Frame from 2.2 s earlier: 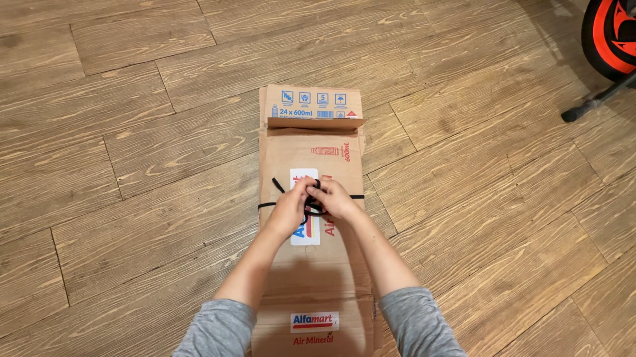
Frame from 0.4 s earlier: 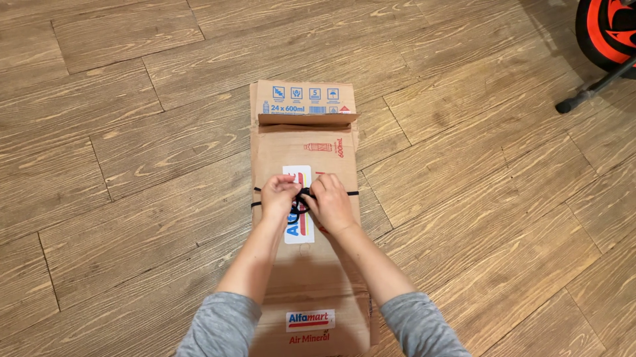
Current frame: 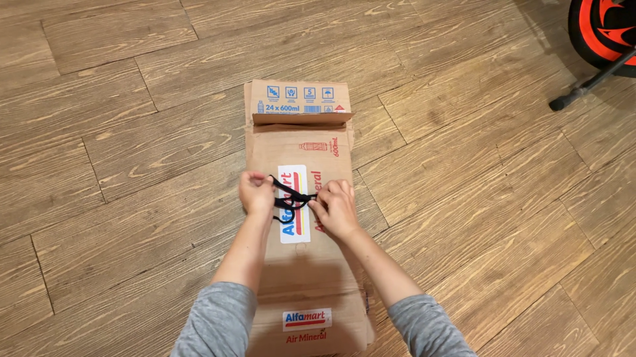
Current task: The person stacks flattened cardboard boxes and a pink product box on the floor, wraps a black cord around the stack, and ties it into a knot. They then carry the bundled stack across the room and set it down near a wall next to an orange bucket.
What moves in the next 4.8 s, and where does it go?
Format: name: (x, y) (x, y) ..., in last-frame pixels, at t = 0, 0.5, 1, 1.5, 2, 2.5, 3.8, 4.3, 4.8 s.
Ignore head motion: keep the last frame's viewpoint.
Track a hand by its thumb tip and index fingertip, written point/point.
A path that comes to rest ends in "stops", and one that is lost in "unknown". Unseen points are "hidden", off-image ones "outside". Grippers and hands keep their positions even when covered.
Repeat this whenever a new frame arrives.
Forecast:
stack of flattened cardboard boxes: (302, 219) (302, 219) (301, 218) (329, 222) (339, 207) (298, 197) (270, 203) (278, 209) (287, 197)
black cord: (296, 199) (294, 202) (296, 200) (329, 227) (338, 223) (303, 209) (284, 204) (299, 208) (307, 184)
left hand: (271, 177)/(263, 175) (248, 179)/(235, 177) (263, 193)/(247, 195) (284, 177)/(279, 178) (274, 174)/(265, 167) (235, 185)/(222, 181) (254, 219)/(227, 182) (203, 225)/(139, 217) (178, 212)/(171, 222)
right hand: (311, 203)/(321, 204) (316, 211)/(326, 214) (331, 202)/(345, 192) (360, 202)/(361, 175) (362, 189)/(360, 158) (326, 177)/(322, 157) (313, 220)/(336, 177) (395, 206)/(415, 216) (383, 198)/(383, 195)

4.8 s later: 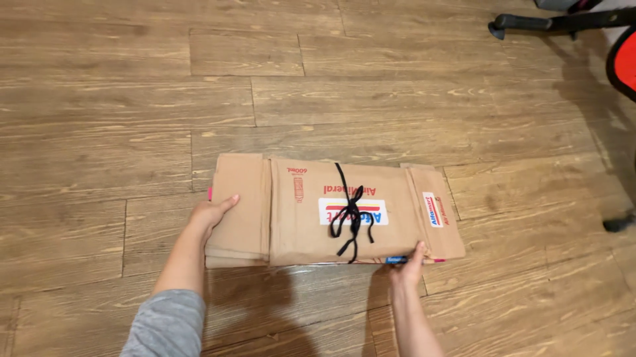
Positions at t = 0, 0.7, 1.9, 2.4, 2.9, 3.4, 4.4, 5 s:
stack of flattened cardboard boxes: (336, 211) (225, 162) outside outside outside outside outside outside
black cord: (352, 207) (255, 157) outside outside outside outside outside outside
left hand: (238, 198)/(227, 206) (21, 206)/outside unknown
right hand: (419, 242)/(418, 239) (301, 182)/(293, 177) outside outside outside outside outside outside

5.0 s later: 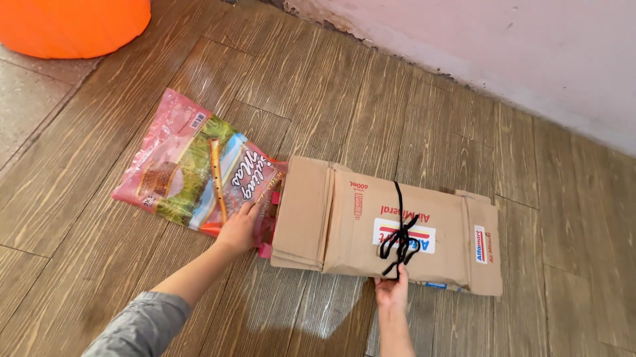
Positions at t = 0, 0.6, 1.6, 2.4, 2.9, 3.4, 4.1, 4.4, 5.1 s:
stack of flattened cardboard boxes: (386, 228) (376, 222) (371, 213) (364, 210) (367, 214) (354, 227) (355, 223) (356, 230) (362, 225)
black cord: (402, 234) (390, 228) (387, 220) (382, 214) (384, 221) (373, 229) (372, 228) (373, 234) (372, 234)
pink plastic rice bag: (202, 169) (190, 183) (184, 184) (173, 181) (173, 202) (156, 250) (171, 200) (173, 160) (189, 154)
left hand: (257, 240)/(258, 203) (254, 241)/(255, 215) (258, 249)/(259, 251) (265, 192)/(257, 160) (257, 173)/(258, 170) (302, 157)/(305, 152) (260, 191)/(259, 179) (257, 195)/(247, 173) (264, 180)/(263, 174)
right hand: (401, 262)/(398, 256) (389, 255)/(385, 249) (277, 246)/(273, 218) (301, 182)/(316, 147) (299, 203)/(309, 166) (284, 228)/(288, 195) (281, 211)/(291, 179) (295, 188)/(313, 162) (296, 269)/(289, 219)

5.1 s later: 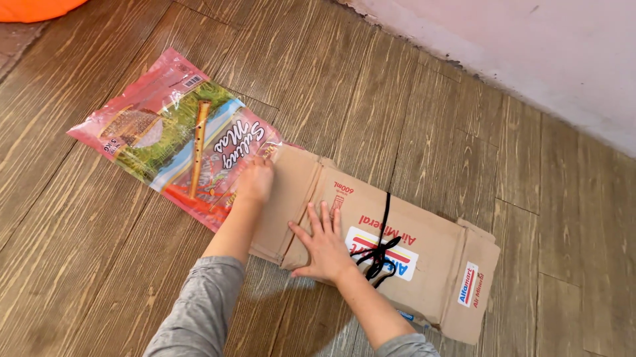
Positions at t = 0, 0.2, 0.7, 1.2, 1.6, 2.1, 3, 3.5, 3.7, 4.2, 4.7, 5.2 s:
stack of flattened cardboard boxes: (370, 238) (370, 239) (370, 251) (370, 259) (367, 261) (372, 263) (367, 239) (367, 243) (370, 245) (379, 248) stops
black cord: (380, 250) (377, 251) (377, 261) (378, 271) (374, 271) (379, 274) (372, 250) (352, 268) (351, 276) (362, 287) (362, 291) (360, 292)
pink plastic rice bag: (184, 141) (196, 140) (191, 136) (207, 133) (200, 135) (202, 135) (161, 174) (158, 180) (159, 187) (164, 198) (177, 185) (168, 189)
left hand: (266, 172)/(265, 165) (275, 178)/(277, 172) (224, 219)/(223, 209) (231, 225)/(214, 222) (230, 227)/(225, 224) (237, 228)/(230, 226) (269, 196)/(258, 173) (272, 204)/(268, 174) (273, 211)/(270, 172) (280, 227)/(268, 170) (272, 194)/(266, 164) (264, 176)/(262, 170)
right hand: (292, 278)/(290, 223) (290, 273)/(290, 224) (288, 271)/(293, 227) (278, 271)/(268, 229) (274, 252)/(260, 228) (273, 255)/(259, 231) (264, 261)/(261, 239) (321, 165)/(336, 157) (313, 171)/(335, 160) (313, 186)/(330, 164) (305, 184)/(323, 169) (303, 186)/(317, 173)

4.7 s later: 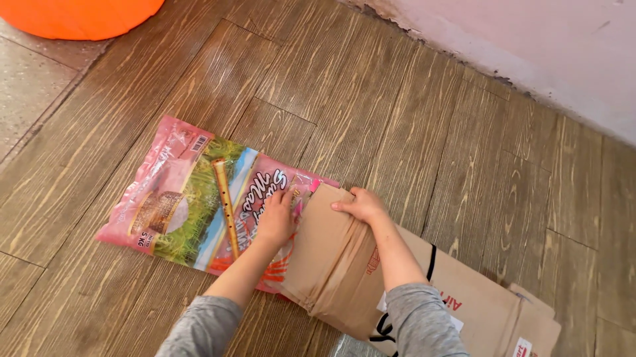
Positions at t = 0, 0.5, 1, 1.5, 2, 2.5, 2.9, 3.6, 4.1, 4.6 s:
stack of flattened cardboard boxes: (409, 286) (405, 287) (402, 285) (403, 285) (404, 287) (403, 291) (402, 299) (412, 302) (439, 285) (438, 277)
black cord: (385, 327) (382, 329) (380, 330) (382, 333) (381, 334) (381, 339) (388, 341) (402, 335) (438, 327) (444, 322)
pink plastic rice bag: (211, 203) (203, 205) (199, 198) (196, 190) (196, 183) (211, 181) (240, 171) (291, 156) (400, 114) (401, 95)
left hand: (299, 217)/(295, 187) (291, 197)/(290, 191) (305, 192)/(302, 185) (301, 181)/(297, 179) (305, 176)/(305, 175) (326, 188)/(327, 183) (342, 185)/(343, 183) (364, 191)/(368, 184) (339, 164)/(349, 164) (330, 168)/(347, 163)
right hand: (332, 209)/(351, 193) (329, 211)/(344, 198) (326, 211)/(340, 193) (328, 213)/(341, 192) (327, 214)/(339, 195) (325, 214)/(339, 191) (343, 211)/(351, 191) (371, 196)/(373, 185) (462, 162)/(476, 161) (484, 224)/(492, 206)

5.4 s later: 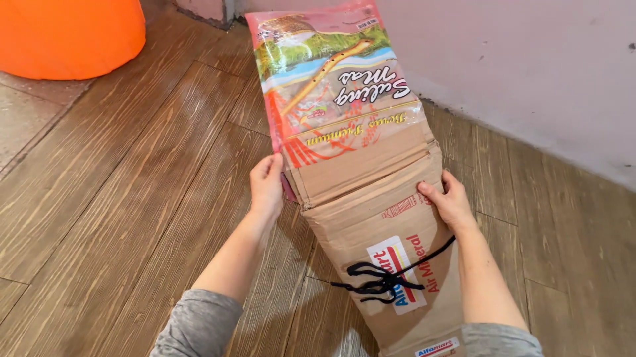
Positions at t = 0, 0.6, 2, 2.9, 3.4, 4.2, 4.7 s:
stack of flattened cardboard boxes: (386, 243) (385, 244) (382, 242) (399, 233) (393, 228) (331, 211) (330, 201)
black cord: (391, 281) (389, 282) (391, 281) (406, 271) (399, 266) (351, 263) (336, 238)
pink plastic rice bag: (330, 81) (332, 80) (301, 100) (263, 154) (213, 153) (220, 175) (223, 187)
left hand: (283, 156)/(287, 156) (287, 165)/(296, 162) (294, 212)/(304, 201) (242, 169)/(204, 159) (202, 159)/(193, 159) (273, 255)/(281, 248) (303, 231)/(302, 216)
right hand: (420, 186)/(424, 175) (417, 183)/(423, 175) (410, 183)/(415, 173) (380, 196)/(398, 181) (369, 197)/(389, 186) (349, 143)/(355, 152) (388, 184)/(388, 162)

